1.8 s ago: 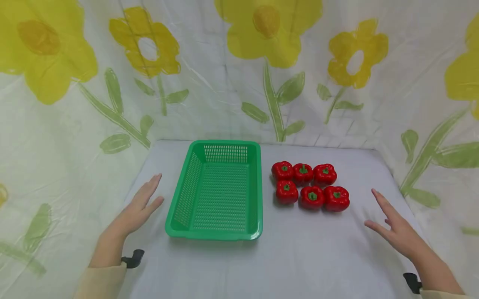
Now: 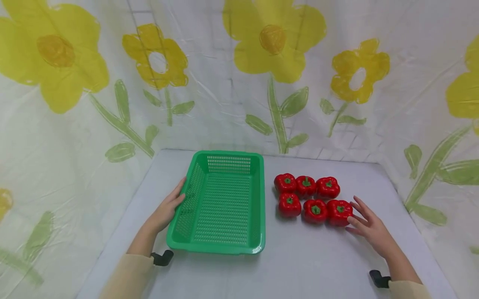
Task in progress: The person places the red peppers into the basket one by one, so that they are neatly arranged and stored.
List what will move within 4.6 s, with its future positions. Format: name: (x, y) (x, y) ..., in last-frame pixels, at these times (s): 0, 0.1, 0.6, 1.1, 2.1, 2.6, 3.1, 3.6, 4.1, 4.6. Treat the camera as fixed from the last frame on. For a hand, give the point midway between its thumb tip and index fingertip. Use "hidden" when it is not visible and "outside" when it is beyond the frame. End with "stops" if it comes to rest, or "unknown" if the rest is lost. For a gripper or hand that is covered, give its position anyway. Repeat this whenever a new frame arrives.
red bell pepper: (339, 213) (339, 213) (339, 213) (342, 212) (343, 199) (336, 191) (325, 183) (314, 177) (297, 170) (289, 168)
right hand: (348, 206) (347, 207) (344, 207) (346, 207) (345, 194) (337, 186) (326, 178) (315, 172) (298, 165) (290, 162)

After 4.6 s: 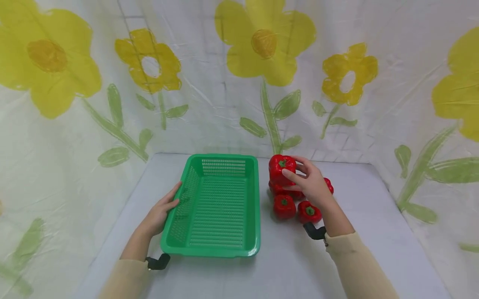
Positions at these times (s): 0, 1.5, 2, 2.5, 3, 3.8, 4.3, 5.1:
red bell pepper: (282, 169) (243, 155) (229, 158) (217, 163) (212, 169) (211, 174) stops
right hand: (284, 164) (242, 149) (227, 152) (216, 157) (210, 164) (209, 169) (207, 169) (208, 159)

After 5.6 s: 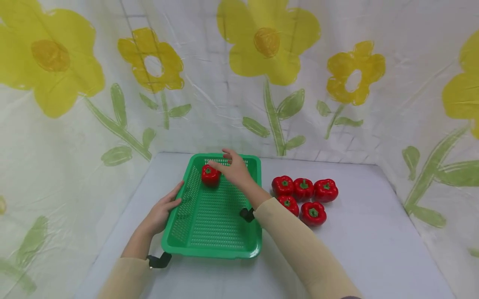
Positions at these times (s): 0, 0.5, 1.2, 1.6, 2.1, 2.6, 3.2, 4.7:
right hand: (212, 155) (219, 154) (241, 164) (252, 166) (263, 170) (275, 178) (289, 187) (316, 209)

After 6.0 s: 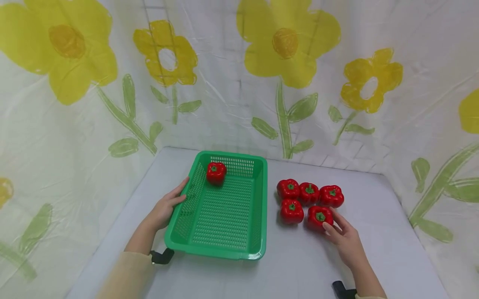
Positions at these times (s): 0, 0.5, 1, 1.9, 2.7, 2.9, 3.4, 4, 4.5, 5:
red bell pepper: (320, 218) (324, 214) (324, 205) (312, 185) (291, 172) (287, 171) (279, 167) (262, 161) (252, 160) (244, 161)
right hand: (323, 214) (328, 209) (329, 200) (317, 180) (295, 167) (291, 164) (281, 160) (264, 155) (254, 154) (245, 156)

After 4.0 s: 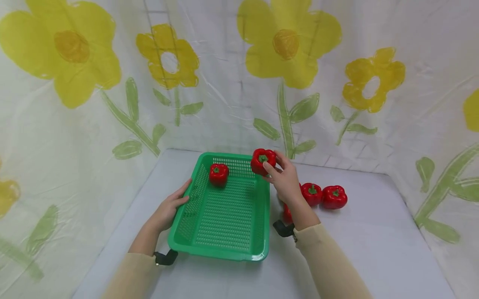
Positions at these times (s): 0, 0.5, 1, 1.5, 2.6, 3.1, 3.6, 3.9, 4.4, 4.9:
red bell pepper: (263, 162) (254, 160) (246, 162) (241, 169) (239, 177) stops
right hand: (266, 156) (256, 155) (248, 157) (243, 163) (240, 172) (240, 173) (243, 170) (243, 165) (246, 162) (261, 164)

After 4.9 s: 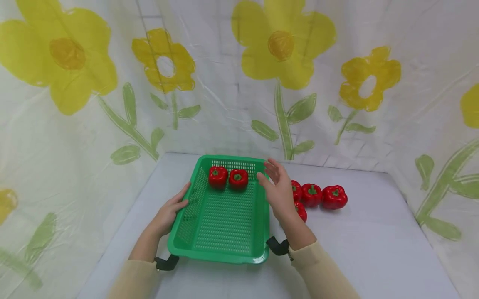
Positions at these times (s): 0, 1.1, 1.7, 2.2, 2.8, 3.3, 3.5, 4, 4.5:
red bell pepper: (302, 213) (302, 213) (302, 213) (302, 213) (294, 214) (293, 210) (293, 208) (291, 202) (276, 194)
right hand: (260, 165) (283, 184) (299, 202) (296, 206) (295, 210) (295, 206) (296, 204) (295, 197) (282, 188)

